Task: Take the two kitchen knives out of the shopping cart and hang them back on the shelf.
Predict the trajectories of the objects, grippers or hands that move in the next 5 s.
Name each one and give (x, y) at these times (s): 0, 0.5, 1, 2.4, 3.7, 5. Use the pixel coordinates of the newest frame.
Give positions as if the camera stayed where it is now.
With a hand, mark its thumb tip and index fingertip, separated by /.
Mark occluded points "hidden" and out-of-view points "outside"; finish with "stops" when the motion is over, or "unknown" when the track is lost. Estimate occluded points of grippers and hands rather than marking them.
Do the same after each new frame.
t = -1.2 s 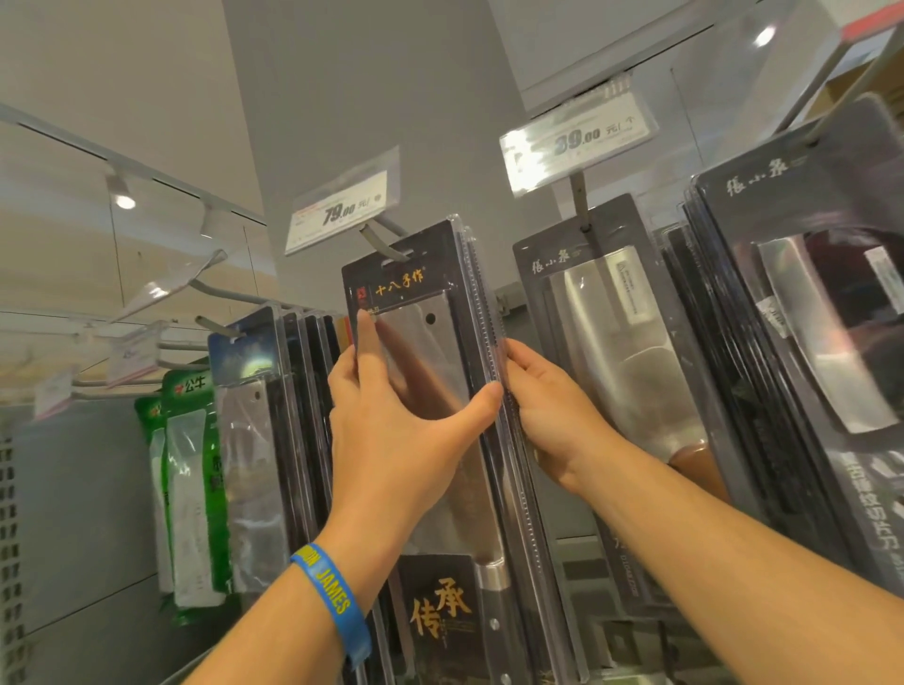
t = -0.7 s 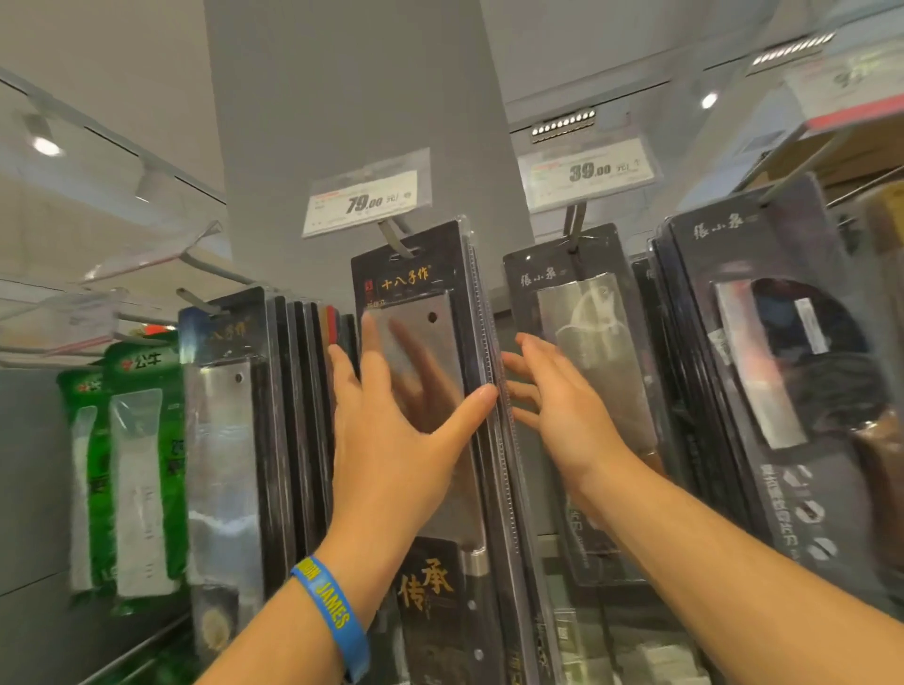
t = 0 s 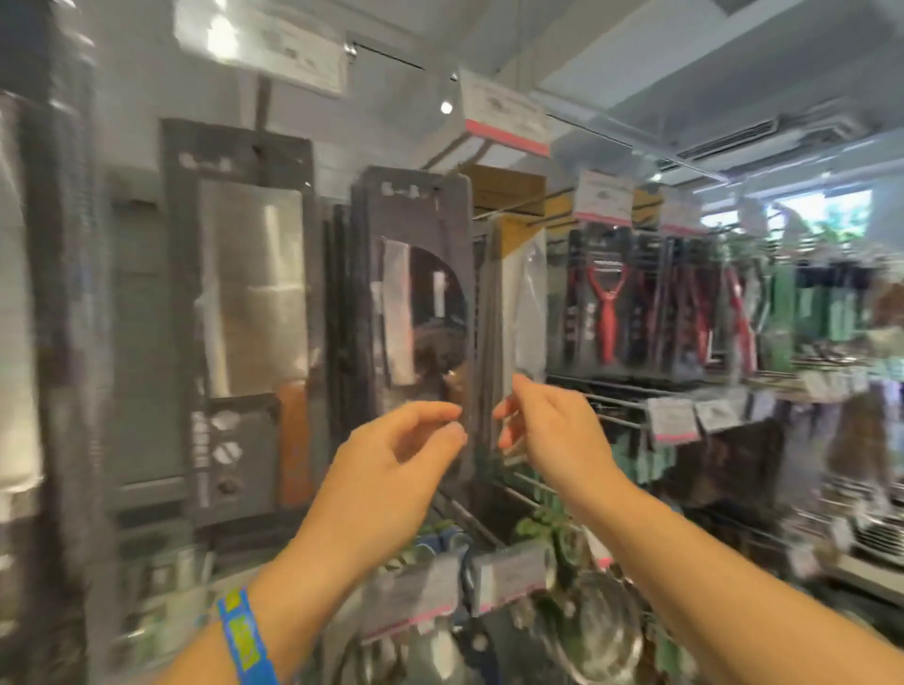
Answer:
yellow and white packaged kitchen knives: (517, 346) (536, 347) (529, 342) (559, 351) stops
left hand: (460, 429)/(472, 420) (530, 327)/(501, 317) (535, 300)/(494, 293) (532, 297)/(499, 290) (528, 283)/(504, 292) (526, 274)/(517, 300)
right hand: (512, 379)/(494, 428) (542, 325)/(564, 313) (512, 310)/(523, 307) (579, 270)/(561, 292) (604, 253)/(555, 282) (614, 246)/(554, 278)

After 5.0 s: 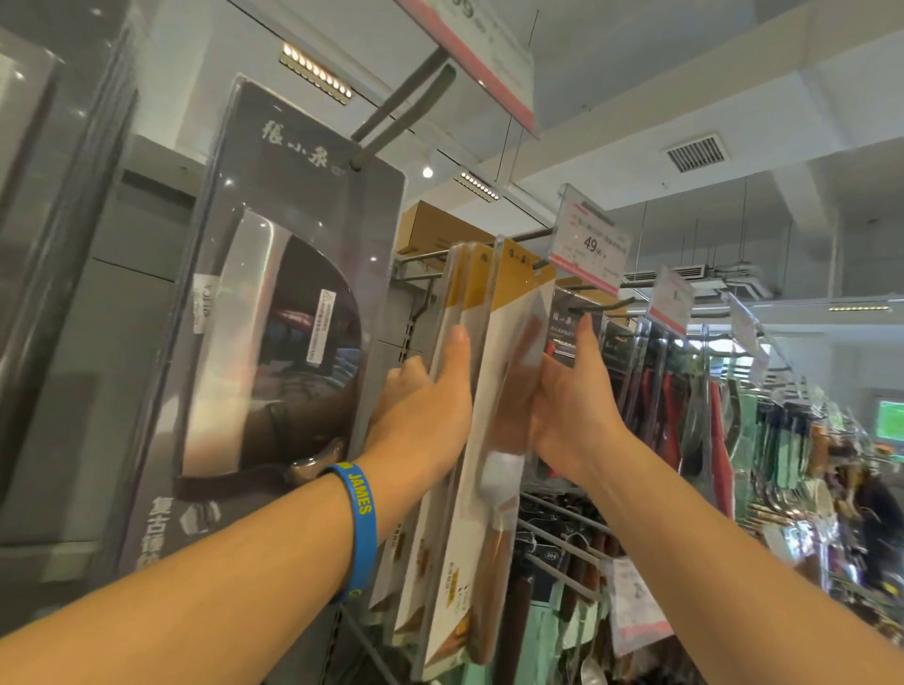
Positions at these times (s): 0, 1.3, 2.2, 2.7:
left hand: (456, 321)/(440, 361) (451, 345)/(419, 339) (413, 435)/(388, 440) (421, 473)/(375, 475)
right hand: (581, 315)/(495, 342) (451, 362)/(546, 325) (449, 431)/(448, 444) (521, 472)/(499, 469)

